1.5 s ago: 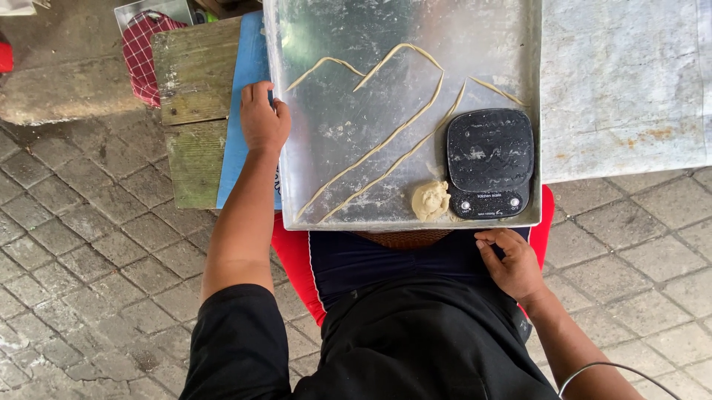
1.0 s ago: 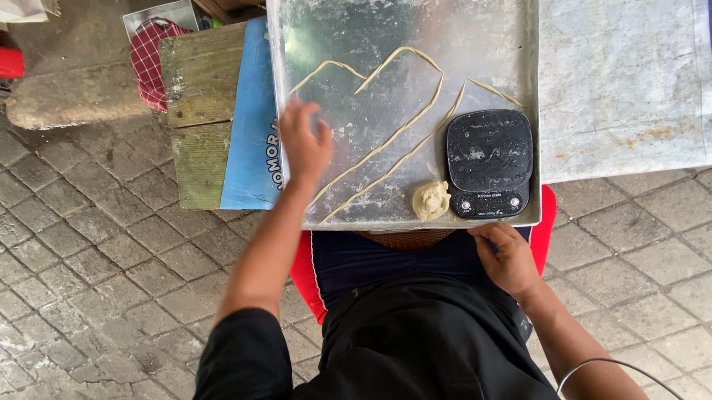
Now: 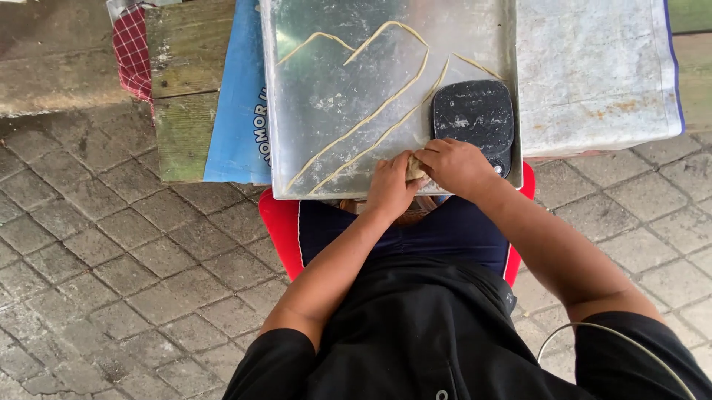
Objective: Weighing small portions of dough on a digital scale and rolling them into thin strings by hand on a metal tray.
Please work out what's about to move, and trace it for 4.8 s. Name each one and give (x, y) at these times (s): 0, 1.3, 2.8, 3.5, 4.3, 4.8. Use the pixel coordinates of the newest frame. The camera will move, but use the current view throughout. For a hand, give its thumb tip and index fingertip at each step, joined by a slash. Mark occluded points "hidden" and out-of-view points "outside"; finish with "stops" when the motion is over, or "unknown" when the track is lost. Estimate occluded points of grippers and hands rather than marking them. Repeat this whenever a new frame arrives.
small dough piece: hidden (436, 183) hidden (408, 211) (419, 192) (402, 216)
left hand: (426, 180)/(411, 152) (375, 152)/(367, 146) (407, 217)/(408, 212) (407, 211)/(407, 205) (389, 174)/(387, 167) (402, 214)/(403, 214)
right hand: (421, 167)/(420, 156) (432, 189)/(437, 176) (434, 197)/(435, 195) (410, 211)/(411, 209) (418, 195)/(420, 184) (403, 216)/(402, 212)

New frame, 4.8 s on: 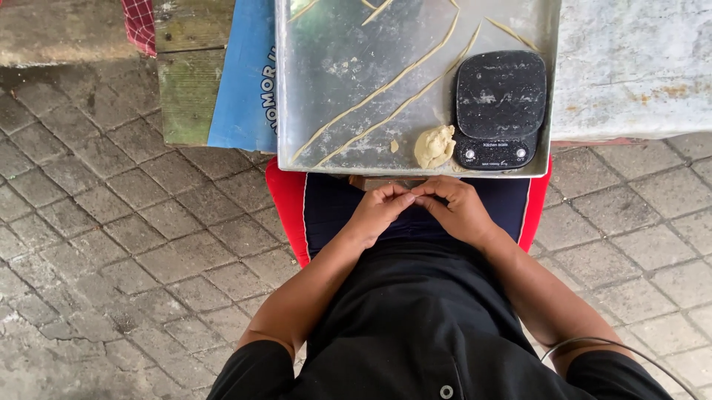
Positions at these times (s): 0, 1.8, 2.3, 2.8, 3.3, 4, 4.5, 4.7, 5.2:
small dough piece: (415, 197) hidden (419, 167) (359, 162) (310, 158) stops
left hand: (414, 194)/(416, 195) (434, 127)/(458, 93) (371, 139)/(438, 111) (305, 150)/(365, 103) (240, 207)/(252, 194) (265, 209)/(271, 202) (265, 207)/(272, 201) stops
right hand: (416, 197)/(415, 192) (506, 124)/(511, 61) (472, 137)/(478, 75) (371, 171)/(373, 159) (311, 152)/(324, 150) (316, 153)/(322, 153) (324, 138)/(326, 135) (326, 144)/(326, 138) (322, 156)/(324, 151)

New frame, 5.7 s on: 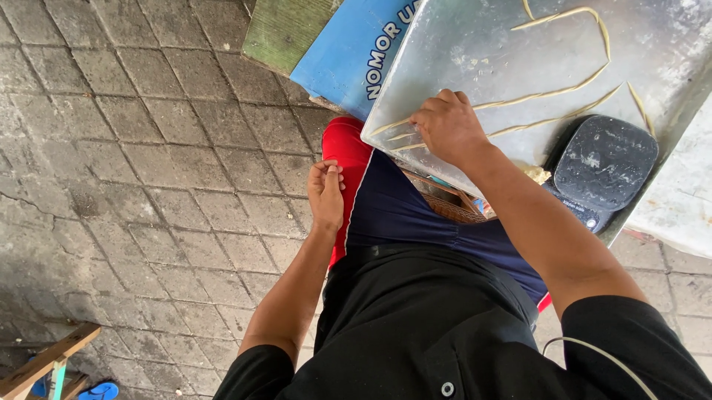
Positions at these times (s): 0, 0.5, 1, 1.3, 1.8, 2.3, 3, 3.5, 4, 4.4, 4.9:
small dough piece: hidden (481, 164) (483, 184) (501, 204) (530, 201) (525, 200) hidden hidden hidden (505, 207) (478, 182)
left hand: (332, 167)/(337, 163) (332, 164)/(345, 170) (467, 193)/(467, 175) (493, 201)/(493, 195) (492, 186)/(489, 181) (508, 175)/(508, 167) (597, 215)/(660, 184) (558, 169)/(574, 137) (538, 193)/(565, 152) (471, 145)/(576, 155) (440, 137)/(519, 113)
right hand: (420, 126)/(419, 124) (487, 162)/(489, 156) (486, 185)/(485, 178) (508, 206)/(507, 204) (531, 204)/(528, 196) (519, 207)/(529, 192) (629, 232)/(651, 167) (649, 182)/(696, 162) (576, 199)/(639, 160) (673, 213)/(682, 141) (475, 194)/(484, 183)

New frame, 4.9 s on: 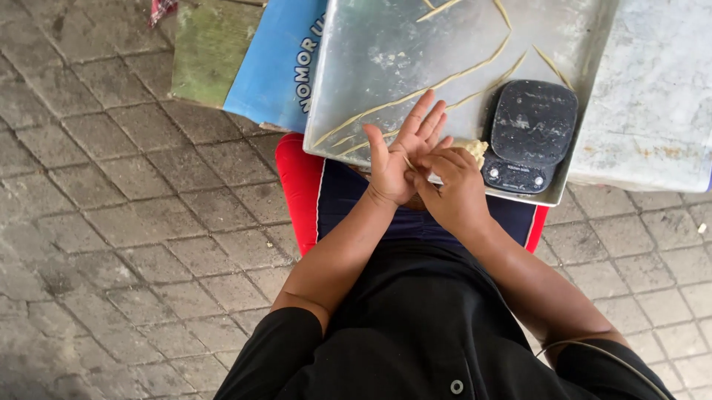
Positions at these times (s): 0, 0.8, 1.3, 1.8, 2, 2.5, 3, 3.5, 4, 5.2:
small dough piece: (409, 162) (373, 120) (375, 125) (380, 123) stops
small dough piece: (426, 154) (426, 154) (426, 154) (426, 154) (426, 154) (421, 166) (446, 200) (503, 169) (470, 185) hidden
left hand: (360, 128)/(430, 91) (272, 200)/(285, 190) (277, 197)/(285, 188) (278, 194)/(285, 188) (280, 191)/(288, 187) (375, 194)/(376, 181) (444, 200)/(443, 191) (433, 183)/(437, 177) (455, 161)/(450, 156) (478, 169)/(490, 121)
right hand: (414, 174)/(417, 162) (378, 120)/(381, 116) (378, 124)/(382, 120) (398, 115)/(397, 110) (429, 135)/(430, 126) (419, 165)/(423, 164) (452, 201)/(453, 198) (500, 172)/(505, 164) (470, 182)/(474, 176) (576, 183)/(579, 104)

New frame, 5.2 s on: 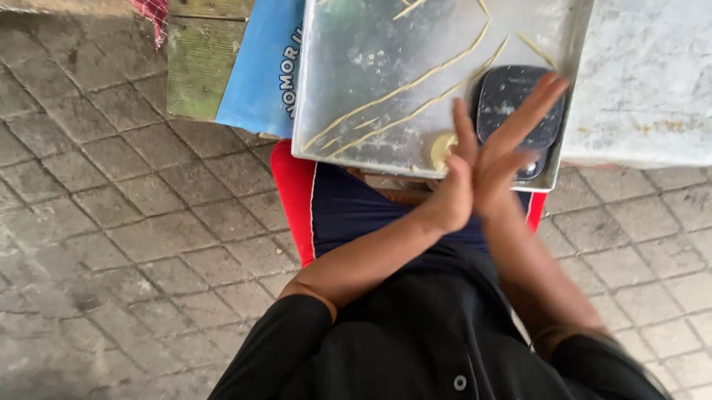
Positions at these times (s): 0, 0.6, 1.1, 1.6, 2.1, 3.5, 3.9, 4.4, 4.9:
small dough piece: hidden (446, 179) (400, 161) (389, 107) (391, 109) (397, 108) stops
left hand: (447, 162)/(461, 114) (378, 136)/(462, 114) (339, 129)/(403, 99) (243, 208)/(272, 187) (260, 209)/(275, 197) (270, 203)/(278, 194) (272, 199)/(279, 192) (274, 198)/(281, 190) (335, 201)/(337, 185)
right hand: (536, 168)/(535, 89) (517, 123)/(512, 52) (404, 162)/(406, 155) (399, 112)/(403, 105) (400, 110)/(403, 107) (413, 167)/(420, 171) (465, 112)/(453, 110) (457, 145)/(459, 141) (454, 151)/(452, 148)

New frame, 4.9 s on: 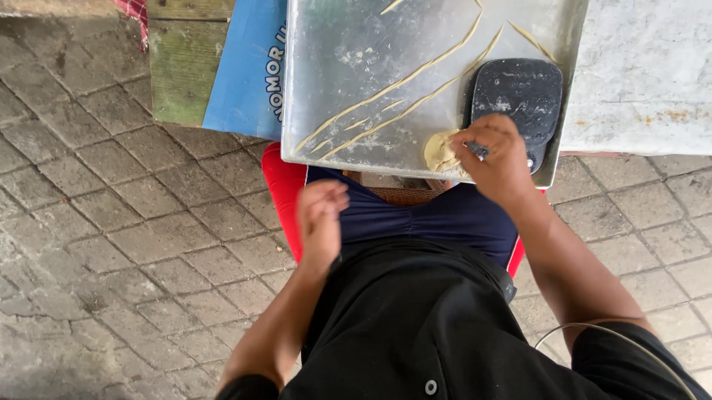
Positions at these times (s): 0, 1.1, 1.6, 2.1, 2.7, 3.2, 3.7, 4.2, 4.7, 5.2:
small dough piece: (453, 141) hidden hidden hidden (412, 152) (418, 112) (423, 80) (426, 82) (433, 78) (433, 78)
left hand: (331, 200)/(332, 184) (490, 158)/(485, 98) (517, 149)/(523, 96) (428, 127)/(470, 97) (365, 119)/(433, 85) (287, 168)/(315, 141) (282, 209)/(286, 199) (282, 208)/(285, 199) (284, 203)/(289, 200) (302, 189)/(309, 190)
right hand: (454, 145)/(452, 142) (471, 136)/(499, 113) (566, 83)/(605, 59) (505, 129)/(548, 69) (421, 165)/(421, 151) (440, 69)/(432, 72) (431, 79)/(427, 77) (434, 78)/(432, 74) (480, 79)/(472, 86) (465, 135)/(471, 129)

